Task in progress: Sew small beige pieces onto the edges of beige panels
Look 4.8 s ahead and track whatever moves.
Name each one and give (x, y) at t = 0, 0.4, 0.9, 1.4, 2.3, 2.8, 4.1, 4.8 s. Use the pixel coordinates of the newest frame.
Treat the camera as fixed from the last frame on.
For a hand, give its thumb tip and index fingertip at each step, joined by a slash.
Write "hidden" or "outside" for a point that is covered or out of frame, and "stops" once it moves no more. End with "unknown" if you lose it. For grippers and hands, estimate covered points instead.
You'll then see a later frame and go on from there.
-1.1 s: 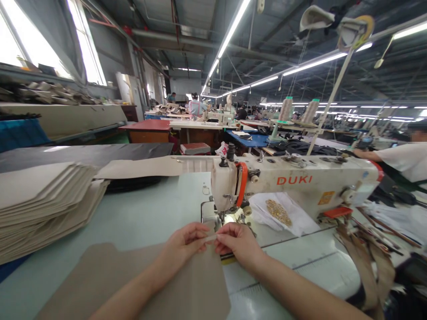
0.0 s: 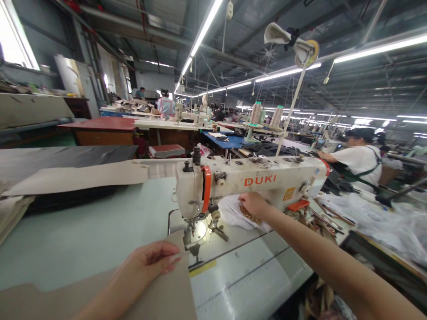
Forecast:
small beige strip: (179, 257) (180, 254) (185, 256) (180, 257) (169, 254) (171, 262) (176, 257) (179, 256)
small gold ring: hidden (241, 204) (198, 253) (185, 256) (174, 253) (171, 264) (179, 258) (182, 256)
left hand: (179, 259)/(178, 259) (181, 260)/(181, 254) (178, 262)/(180, 262) (180, 259)/(178, 260) (174, 253)/(176, 249) (170, 269)/(172, 267) (174, 263)/(169, 264) (176, 259)/(178, 263)
right hand: (239, 202)/(238, 202) (237, 206)/(240, 205) (199, 253)/(202, 248) (187, 252)/(191, 250) (174, 255)/(180, 249) (171, 271)/(174, 260) (180, 261)/(181, 256) (183, 256)/(179, 260)

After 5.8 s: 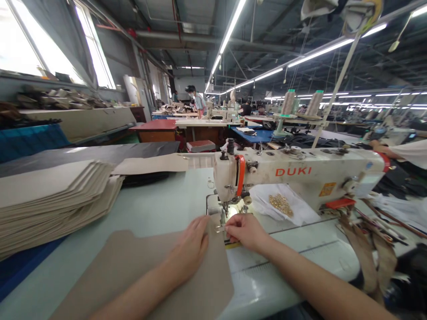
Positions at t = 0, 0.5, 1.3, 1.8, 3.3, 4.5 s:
beige panel: (148, 274) (148, 282) (149, 278) (150, 277) (152, 275) (173, 244)
small beige strip: (221, 228) (219, 227) (220, 229) (220, 230) (221, 228) (226, 214)
left hand: (205, 234)/(211, 219) (214, 231)/(218, 236) (215, 230)/(217, 238) (216, 230)/(216, 238) (219, 230)/(222, 235) (226, 216)/(230, 218)
right hand: (227, 231)/(224, 233) (221, 231)/(222, 233) (235, 247)/(234, 252) (222, 253)/(224, 251) (222, 251)/(221, 247) (230, 230)/(227, 229)

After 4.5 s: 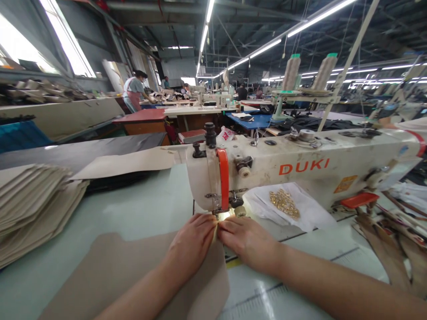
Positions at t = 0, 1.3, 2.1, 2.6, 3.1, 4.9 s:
beige panel: (141, 276) (133, 293) (145, 270) (144, 272) (125, 296) (116, 164)
small beige strip: (217, 223) (216, 227) (216, 222) (215, 224) (211, 234) hidden
left hand: (216, 227)/(222, 227) (211, 230)/(216, 223) (213, 230)/(218, 223) (212, 230)/(216, 222) (205, 241)/(212, 231) (141, 171)/(130, 167)
right hand: (222, 243)/(219, 241) (222, 253)/(221, 250) (220, 248)/(220, 246) (220, 249)/(221, 247) (218, 253)/(217, 254) unknown

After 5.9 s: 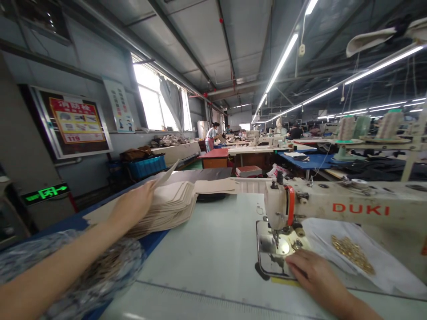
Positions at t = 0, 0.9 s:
beige panel: (133, 197) (220, 289)
left hand: (156, 188)/(161, 183) (165, 297)/(173, 287)
right hand: (290, 261)/(286, 266) (250, 283)/(243, 263)

